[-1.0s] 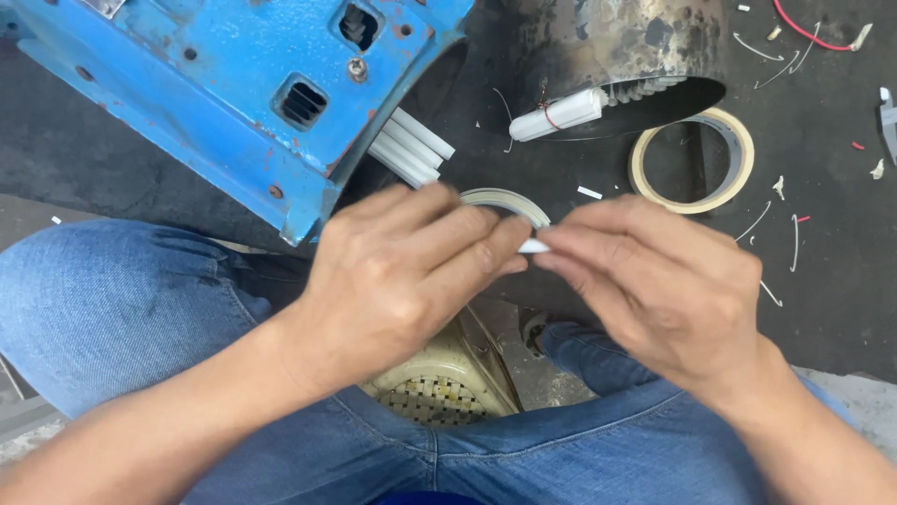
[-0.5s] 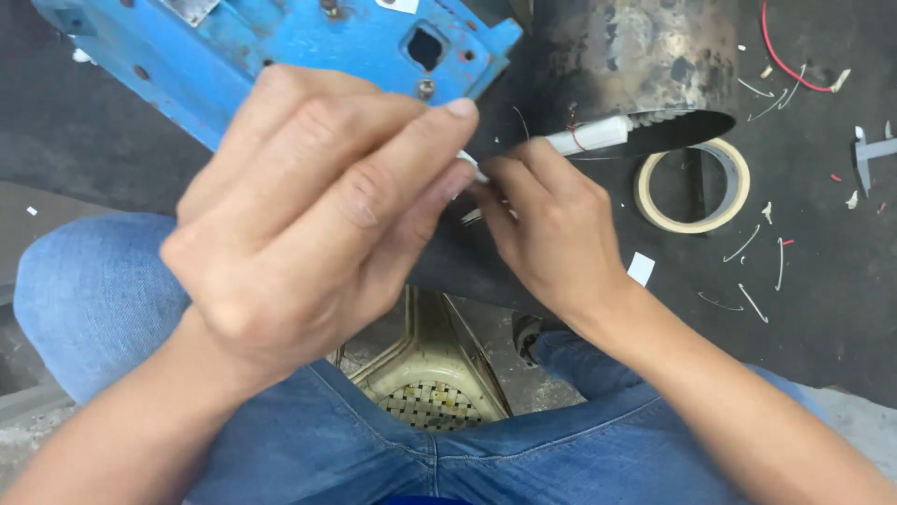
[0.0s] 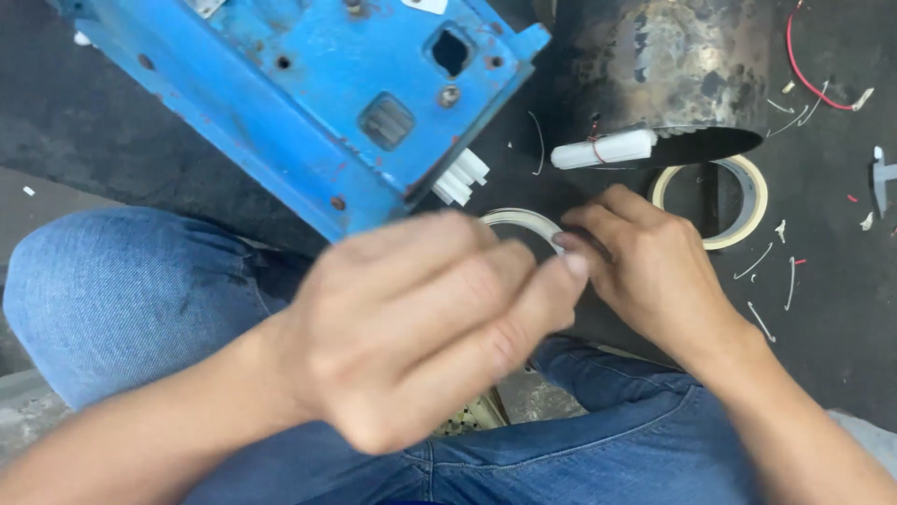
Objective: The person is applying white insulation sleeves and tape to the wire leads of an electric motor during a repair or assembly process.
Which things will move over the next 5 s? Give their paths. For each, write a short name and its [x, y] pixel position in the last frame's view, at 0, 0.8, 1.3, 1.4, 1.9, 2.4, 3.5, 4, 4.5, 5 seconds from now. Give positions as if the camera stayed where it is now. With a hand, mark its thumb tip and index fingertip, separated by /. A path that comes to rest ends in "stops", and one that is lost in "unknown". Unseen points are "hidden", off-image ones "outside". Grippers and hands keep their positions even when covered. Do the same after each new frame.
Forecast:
white insulation paper strip: [577, 240] [542, 231] [582, 284] [584, 300] [588, 307] [570, 298] [563, 298] [570, 296] [574, 302] [561, 307]
left hand: [572, 297]/[566, 256] [536, 265]/[533, 227] [555, 272]/[557, 262] [571, 289]/[575, 280] [577, 315]/[578, 305] [569, 305]/[562, 311] [565, 298]/[561, 315] [549, 302]/[546, 316] [564, 311]/[563, 321] [563, 317]/[555, 330]
right hand: [567, 243]/[566, 224] [550, 232]/[564, 229] [590, 302]/[568, 261] [575, 313]/[563, 273] [578, 322]/[568, 296] [567, 310]/[557, 297] [561, 310]/[553, 298] [580, 321]/[560, 299] [578, 329]/[554, 299] [571, 302]/[566, 315]

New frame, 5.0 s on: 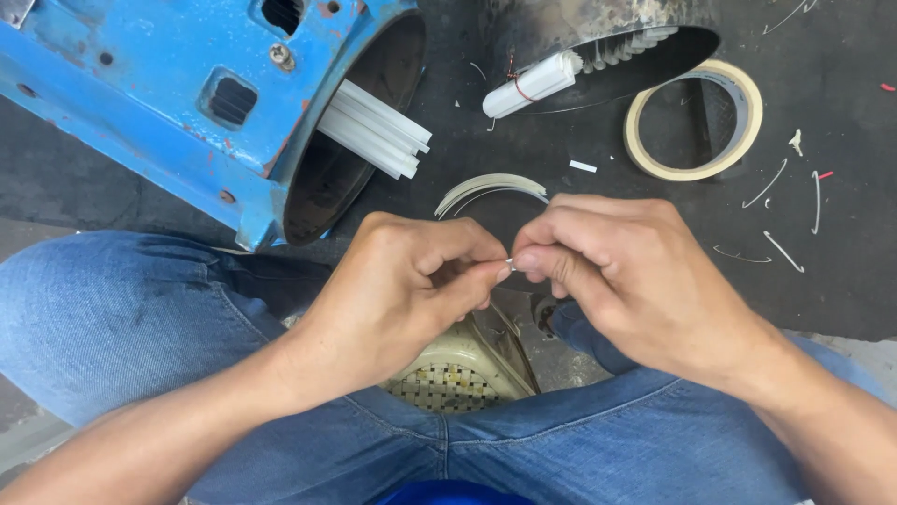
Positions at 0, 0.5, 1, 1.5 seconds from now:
right hand: [521, 256]/[523, 272] [520, 275]/[507, 272] [532, 278]/[521, 280] [520, 275]/[525, 287]

